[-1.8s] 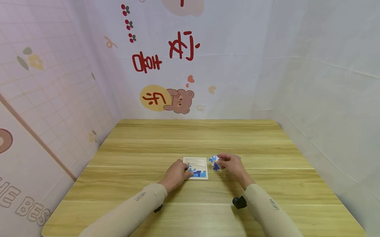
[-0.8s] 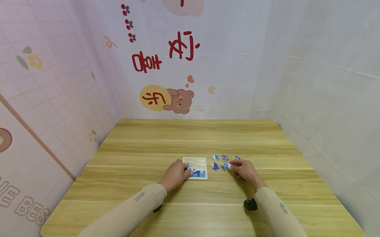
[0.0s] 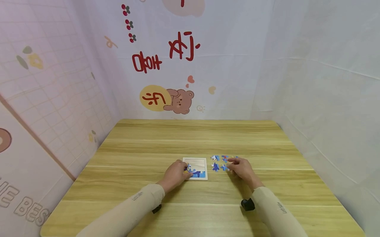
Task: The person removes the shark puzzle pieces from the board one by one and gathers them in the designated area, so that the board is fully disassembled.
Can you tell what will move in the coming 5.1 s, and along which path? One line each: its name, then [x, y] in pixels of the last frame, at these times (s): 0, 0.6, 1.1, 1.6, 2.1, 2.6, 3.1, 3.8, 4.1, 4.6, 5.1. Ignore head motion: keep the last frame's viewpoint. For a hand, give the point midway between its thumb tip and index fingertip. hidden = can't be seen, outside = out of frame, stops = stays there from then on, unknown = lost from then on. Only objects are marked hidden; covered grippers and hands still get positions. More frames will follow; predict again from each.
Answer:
navy, white and yellow puzzle piece: [189, 167] [189, 167] [188, 167] [188, 166] [188, 166] [188, 165] [191, 162] [217, 158] [232, 162] [239, 167] [237, 168]
right hand: [228, 165] [197, 165] [190, 168] [190, 168] [189, 168] [189, 166] [194, 164] [221, 159] [236, 164] [243, 169] [242, 168]

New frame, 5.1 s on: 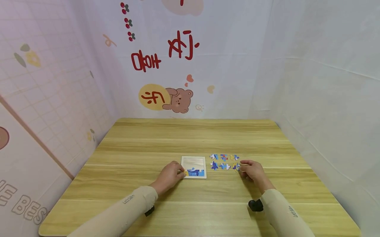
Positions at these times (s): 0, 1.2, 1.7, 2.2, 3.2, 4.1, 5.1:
two-tone blue corner puzzle piece: [200, 172] [201, 172] [201, 173] [200, 172] [200, 171] [216, 169] [216, 176]
left hand: [183, 176] [192, 175] stops
right hand: [241, 167] [203, 174] [202, 175] [201, 174] [202, 173] [218, 170] [219, 176]

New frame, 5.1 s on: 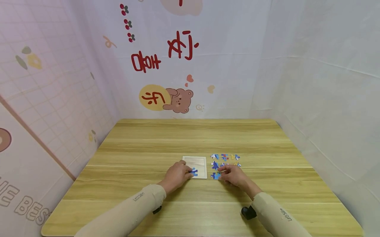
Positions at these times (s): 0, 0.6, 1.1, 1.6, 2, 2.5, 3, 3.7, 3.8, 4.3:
blue puzzle piece with white stripe: [194, 172] [193, 170] [191, 173] [190, 173] [190, 173] [196, 169] [208, 167] [227, 173] stops
left hand: [192, 176] [188, 175] [185, 176] stops
right hand: [219, 176] [204, 172] [195, 175] [193, 176] [193, 175] [198, 171] [211, 169] [231, 175] stops

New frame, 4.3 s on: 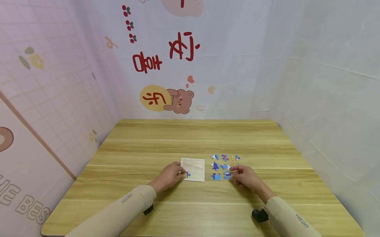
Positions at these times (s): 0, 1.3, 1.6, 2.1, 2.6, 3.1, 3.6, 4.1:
yellow and blue puzzle piece: [186, 175] [185, 174] [186, 174] [185, 174] [185, 174] [187, 172] [198, 167] [218, 167]
right hand: [230, 176] [188, 176] [187, 177] [186, 176] [188, 176] [189, 174] [201, 169] [220, 168]

